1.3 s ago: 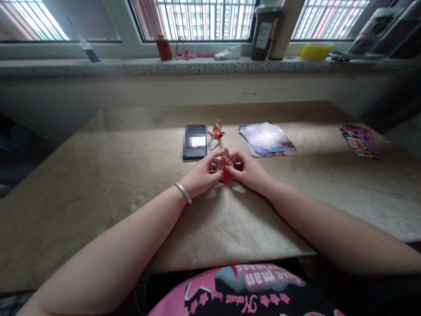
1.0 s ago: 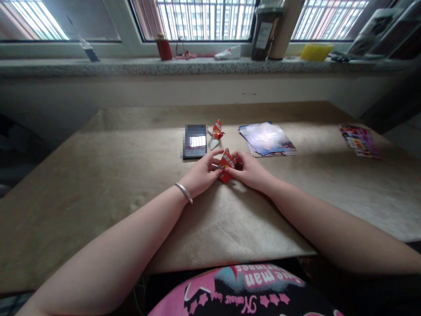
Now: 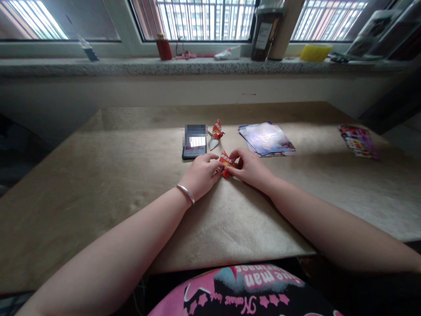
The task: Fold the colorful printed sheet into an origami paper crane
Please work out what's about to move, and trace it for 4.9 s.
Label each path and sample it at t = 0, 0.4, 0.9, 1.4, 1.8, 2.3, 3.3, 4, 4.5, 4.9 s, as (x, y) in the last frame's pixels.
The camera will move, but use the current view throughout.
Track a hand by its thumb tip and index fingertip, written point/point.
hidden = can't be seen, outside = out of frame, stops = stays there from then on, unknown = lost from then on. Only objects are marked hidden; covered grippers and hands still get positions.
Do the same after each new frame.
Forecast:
left hand: (220, 171)/(224, 167) (222, 174)/(221, 174) (219, 175)/(221, 177) (221, 178)/(229, 167) (222, 178)/(230, 170) (224, 178)/(231, 171) (224, 179)/(230, 171) (225, 182)/(233, 170) (220, 180)/(227, 174) (223, 180)/(227, 179)
right hand: (225, 169)/(230, 163) (224, 174)/(228, 166) (227, 179)/(229, 166) (235, 163)/(230, 163) (233, 163)/(227, 161) (230, 165)/(223, 159) (233, 164)/(226, 164) (240, 170)/(236, 173) (235, 179)/(239, 172) (235, 176)/(230, 169)

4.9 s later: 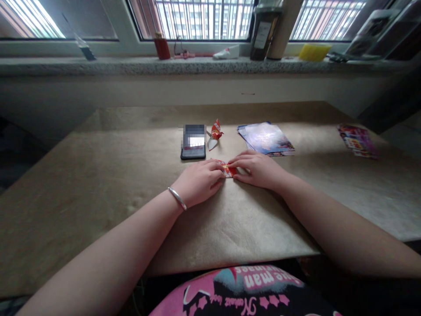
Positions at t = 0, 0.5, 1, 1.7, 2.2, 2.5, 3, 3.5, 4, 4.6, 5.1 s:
left hand: (222, 181)/(226, 179) (218, 175)/(219, 174) (217, 172)/(218, 174) (214, 170)/(218, 168) (215, 170)/(220, 168) (217, 171)/(217, 173) (216, 171)/(213, 174) (210, 172)/(208, 174) (218, 173)/(217, 174) (210, 172)/(209, 176) (206, 172)/(204, 174)
right hand: (235, 176)/(229, 170) (235, 175)/(232, 174) (231, 175)/(229, 174) (232, 169)/(228, 165) (233, 170)/(231, 169) (232, 171)/(230, 172) (232, 173)/(231, 174) (238, 173)/(236, 174) (230, 174)/(230, 174) (238, 173)/(235, 173) (240, 173)/(239, 174)

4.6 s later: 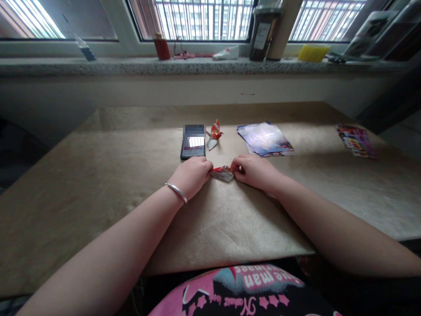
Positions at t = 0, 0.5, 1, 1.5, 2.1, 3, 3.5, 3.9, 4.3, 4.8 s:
left hand: (209, 172)/(208, 175) (205, 172)/(203, 174) (205, 173)/(202, 174) (213, 174)/(212, 176) (217, 173)/(212, 173) (215, 172)/(217, 173) (212, 173)/(213, 177) (211, 174)/(215, 176) (210, 176)/(214, 178) (207, 176)/(211, 179)

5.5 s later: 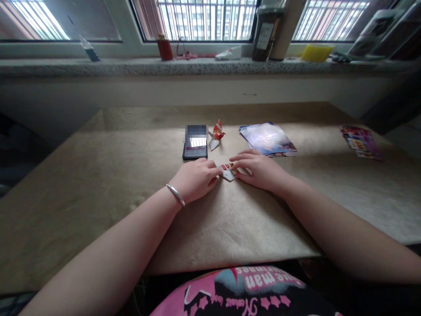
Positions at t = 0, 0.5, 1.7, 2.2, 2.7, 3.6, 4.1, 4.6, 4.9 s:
left hand: (218, 178)/(221, 176) (222, 179)/(226, 170) (220, 176)/(223, 175) (218, 178)/(221, 181) (218, 178)/(220, 180) (226, 175)/(223, 170) (223, 174)/(223, 170) stops
right hand: (237, 174)/(232, 172) (231, 178)/(228, 170) (227, 171)/(223, 161) (226, 181)/(223, 158) (234, 170)/(226, 158) (232, 173)/(232, 162) (234, 173)/(235, 172) (233, 168)/(228, 170) (235, 168)/(228, 172)

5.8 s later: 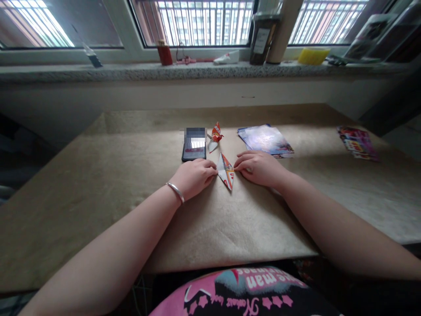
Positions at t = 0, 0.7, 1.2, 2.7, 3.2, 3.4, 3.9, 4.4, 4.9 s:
left hand: (214, 175)/(217, 176) (220, 181)/(224, 178) (218, 176)/(220, 169) (223, 185)/(225, 181) (221, 179)/(228, 184) (219, 180)/(224, 181) (223, 178)/(218, 177) (221, 176)/(218, 168) (219, 174)/(220, 164)
right hand: (241, 169)/(234, 174) (234, 176)/(230, 168) (234, 176)/(228, 168) (236, 182)/(231, 179) (233, 176)/(226, 170) (234, 173)/(228, 169) (230, 175)/(230, 173) (230, 176)/(229, 166) (229, 174)/(229, 168)

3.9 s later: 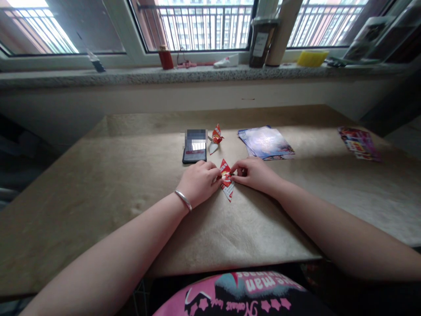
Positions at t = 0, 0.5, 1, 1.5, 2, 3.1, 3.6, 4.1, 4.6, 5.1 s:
left hand: (224, 180)/(219, 179) (222, 178)/(219, 170) (220, 176)/(221, 166) (221, 176)/(223, 174) (219, 174)/(222, 174) (216, 179)/(221, 179) (213, 179)/(217, 179) (217, 179)/(219, 179) (222, 183)/(227, 183) (222, 181)/(227, 179)

